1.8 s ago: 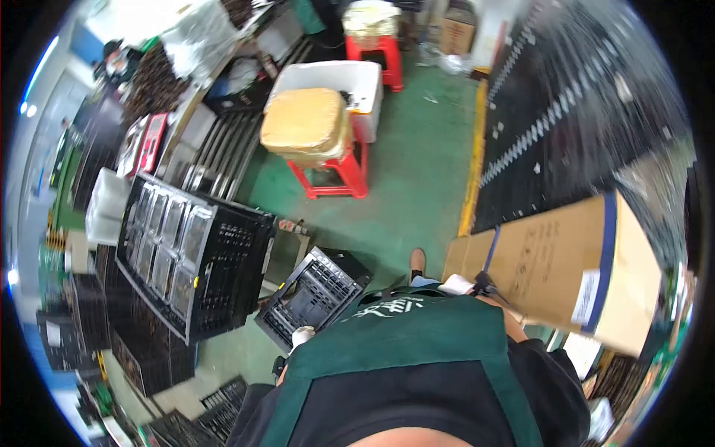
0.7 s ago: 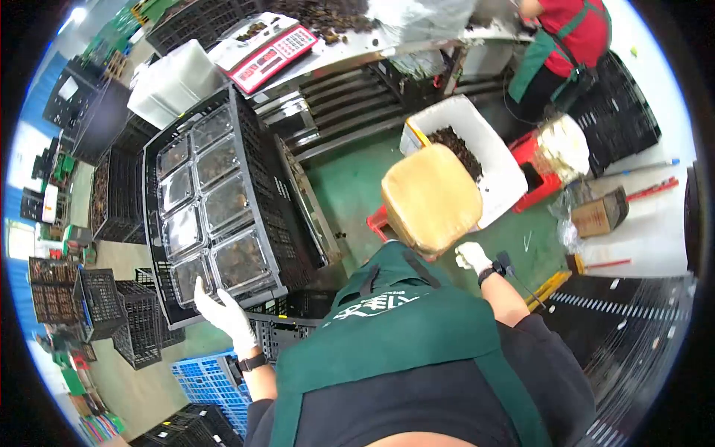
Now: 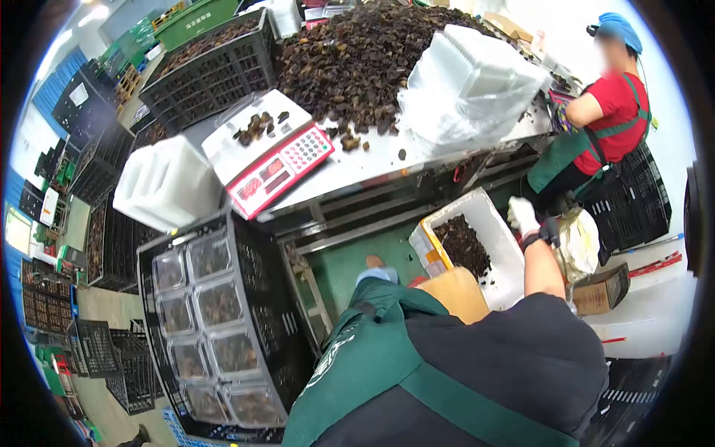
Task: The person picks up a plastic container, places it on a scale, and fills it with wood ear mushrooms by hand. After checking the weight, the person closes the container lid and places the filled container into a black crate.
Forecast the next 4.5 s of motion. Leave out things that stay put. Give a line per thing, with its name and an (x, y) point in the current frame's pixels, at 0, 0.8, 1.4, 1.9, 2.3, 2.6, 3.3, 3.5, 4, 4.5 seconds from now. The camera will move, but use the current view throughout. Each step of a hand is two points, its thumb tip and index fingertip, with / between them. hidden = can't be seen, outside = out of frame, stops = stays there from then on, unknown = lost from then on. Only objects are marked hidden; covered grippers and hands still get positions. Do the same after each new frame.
bagged stack of clear plastic containers: (469, 89) (469, 89) (469, 89) (488, 89) (496, 88) (501, 82) (477, 96) (474, 90) stops
left hand: (314, 382)/(312, 381) (311, 248)/(311, 250) (314, 231)/(314, 234) (366, 134)/(369, 136) (440, 77)/(433, 53) (465, 99)/(454, 67) (432, 123)/(433, 110) (369, 156)/(371, 145) (357, 161)/(359, 144) (358, 158)/(359, 146)
right hand: (508, 199)/(505, 205) (422, 149)/(420, 153) (433, 123)/(429, 123) (469, 140)/(468, 143) (552, 111)/(551, 113) (544, 112)/(536, 113) (511, 185)/(508, 189) (448, 152)/(443, 158) (367, 128)/(360, 113) (352, 124)/(344, 113)

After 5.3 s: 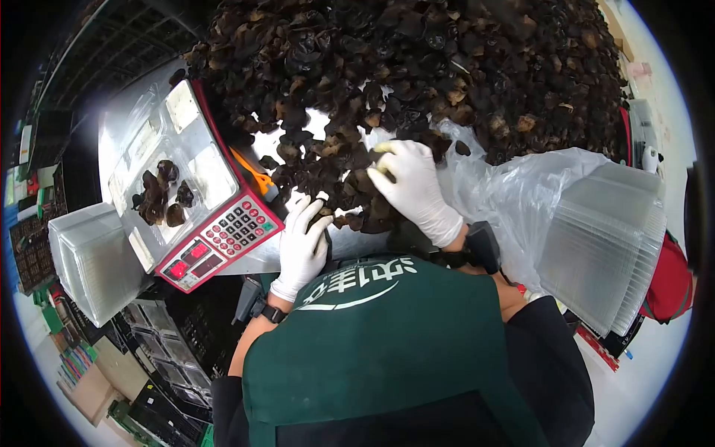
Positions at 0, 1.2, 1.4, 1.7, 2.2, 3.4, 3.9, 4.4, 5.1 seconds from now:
dark wood ear mushroom piece: hidden (364, 183) (360, 176) (367, 183) (454, 256) hidden hidden hidden hidden
dark wood ear mushroom piece: hidden hidden hidden hidden hidden (390, 155) (361, 221) (411, 195) hidden
left hand: (320, 232)/(329, 218) (351, 189)/(346, 167) (338, 187)/(338, 177) (333, 189)/(331, 175) (323, 200)/(320, 177) (308, 180)/(314, 171) (346, 222)/(348, 208) (330, 161)/(323, 157) (356, 212)/(363, 196)
right hand: (372, 172)/(385, 176) (382, 192)/(362, 140) (393, 184)/(365, 139) (367, 200)/(356, 153) (450, 260)/(446, 246) (385, 162)/(381, 146) (363, 220)/(360, 208) (399, 192)/(397, 177) (457, 249)/(451, 238)

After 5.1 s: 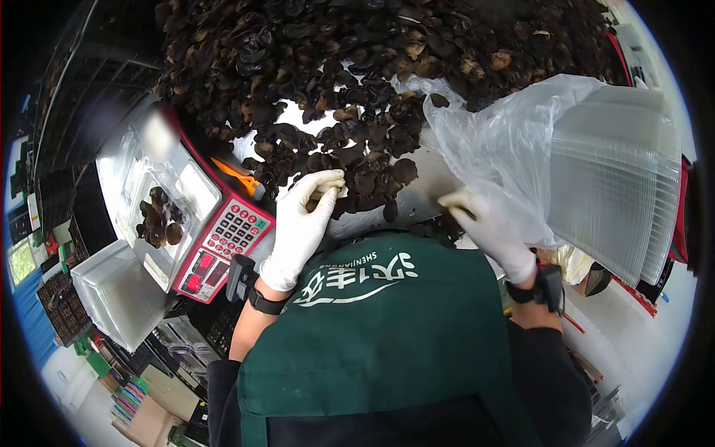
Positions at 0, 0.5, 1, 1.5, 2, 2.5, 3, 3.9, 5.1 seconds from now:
clear plastic clamshell container: (154, 209) (154, 209) (154, 209) (154, 209) (154, 209) (158, 208) (166, 199) stops
handful of wood ear mushrooms: hidden hidden (340, 143) (342, 110) (195, 110) (165, 208) (171, 207) stops
left hand: (336, 192)/(340, 174) (320, 213)/(316, 178) (215, 254)/(207, 239) (167, 255)/(147, 244) (164, 256)/(137, 252) (181, 258)/(131, 255) (119, 332)/(99, 331) (154, 265)/(133, 245) (114, 284)/(97, 273)
right hand: (456, 209)/(447, 199) (360, 211)/(334, 165) (318, 164)/(309, 143) (300, 99)/(281, 108) (124, 130)/(122, 149) (139, 245)/(110, 228) (292, 207)/(263, 190) (276, 137)/(271, 141) (305, 213)/(284, 207)

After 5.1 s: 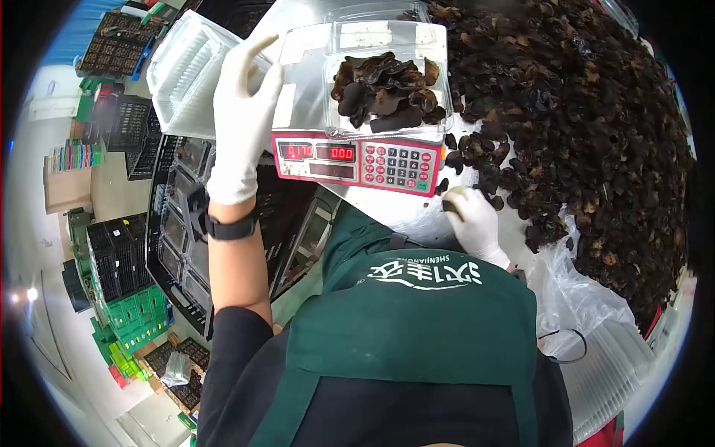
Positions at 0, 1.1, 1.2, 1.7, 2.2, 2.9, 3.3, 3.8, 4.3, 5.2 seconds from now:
clear plastic clamshell container: (385, 80) (381, 85) (380, 88) (385, 90) (330, 143) (215, 152) (181, 157) stops
clear plastic clamshell container: hidden hidden hidden hidden hidden hidden (185, 62) (321, 34) (375, 76) (360, 74)
handful of wood ear mushrooms: (385, 92) (385, 88) (383, 96) (384, 84) (327, 137) hidden hidden hidden hidden hidden
handful of wood ear mushrooms: hidden hidden hidden hidden hidden hidden hidden hidden (495, 139) (344, 113)
left hand: (278, 66)/(275, 37) (307, 59)/(310, 36) (310, 87)/(317, 58) (342, 130)/(322, 95) (278, 207)/(274, 167) (166, 130)/(149, 116) (185, 93)/(179, 92) (345, 124)/(349, 115) (350, 128)/(357, 104) (358, 121)/(344, 76)
right hand: (449, 214)/(446, 195) (390, 156)/(383, 127) (390, 151)/(382, 125) (449, 105)/(443, 87) (401, 148)/(397, 127) (486, 176)/(472, 161) (521, 219)/(522, 202) (464, 173)/(473, 129) (509, 128)/(503, 124) (370, 126)/(362, 93)

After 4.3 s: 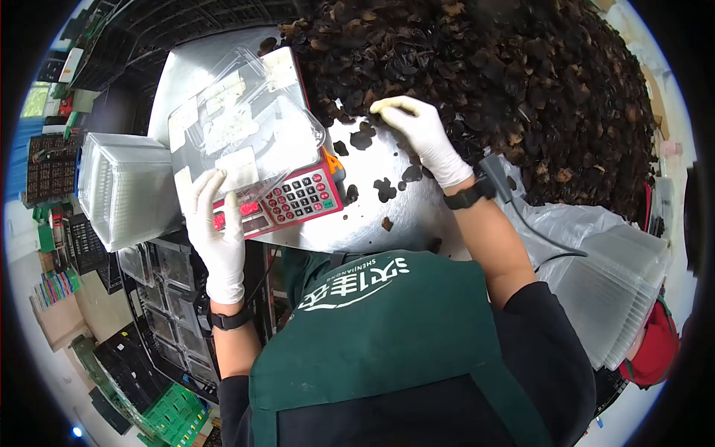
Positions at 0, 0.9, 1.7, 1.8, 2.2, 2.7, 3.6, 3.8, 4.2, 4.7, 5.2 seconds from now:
clear plastic clamshell container: (248, 125) (238, 128) (270, 138) (274, 196) (266, 237) (267, 216) (256, 131) (245, 136) (238, 128) stops
handful of wood ear mushrooms: (391, 121) (238, 170) (275, 141) (282, 179) (303, 255) (297, 232) (254, 143) (238, 154) (232, 148) stops
handful of wood ear mushrooms: hidden hidden hidden hidden hidden hidden hidden hidden hidden (438, 127) (235, 146)
left hand: (227, 194)/(222, 172) (237, 181)/(207, 149) (267, 240)/(270, 225) (291, 263)/(299, 247) (287, 223)/(284, 203) (271, 206)/(271, 193) (207, 96)/(196, 64) (151, 174)/(129, 156) (168, 272)/(154, 262) (211, 205)/(195, 182) (245, 188)/(243, 177)
right hand: (381, 110)/(375, 109) (245, 182)/(228, 156) (415, 143)/(415, 137) (415, 141)/(416, 136) (413, 150)/(411, 134) (277, 170)/(259, 158) (363, 126)/(355, 115) (434, 130)/(425, 113) (419, 129)/(417, 120) (430, 97)/(420, 103) (213, 155)/(216, 129)

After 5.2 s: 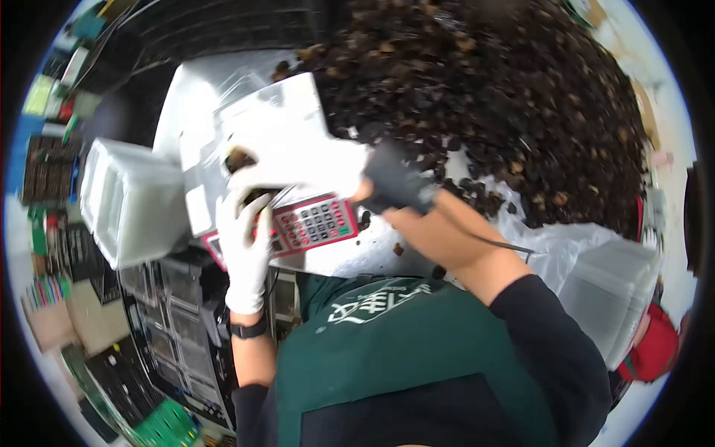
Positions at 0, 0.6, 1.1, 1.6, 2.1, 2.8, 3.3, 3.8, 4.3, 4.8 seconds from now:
clear plastic clamshell container: (255, 145) (255, 145) (255, 145) (255, 145) (253, 153) (247, 160) (247, 160) (261, 151) (251, 149) (250, 162)
handful of wood ear mushrooms: hidden hidden (424, 108) (309, 103) (278, 146) (266, 159) stops
left hand: (267, 213)/(265, 201) (249, 206)/(249, 187) (232, 222)/(226, 204) (227, 212)/(218, 190) (258, 201)/(226, 165) (166, 208)/(143, 183) (190, 184)/(173, 158) (204, 140)/(182, 126) (166, 137)/(154, 118) (177, 190)/(185, 168)
right hand: (240, 178)/(241, 152) (429, 171)/(419, 151) (422, 115)/(421, 97) (310, 126)/(300, 116) (286, 130)/(240, 112) (309, 108)/(276, 97) (308, 114)/(273, 108) (442, 158)/(424, 148) (399, 187)/(401, 181) (357, 130)/(332, 124)

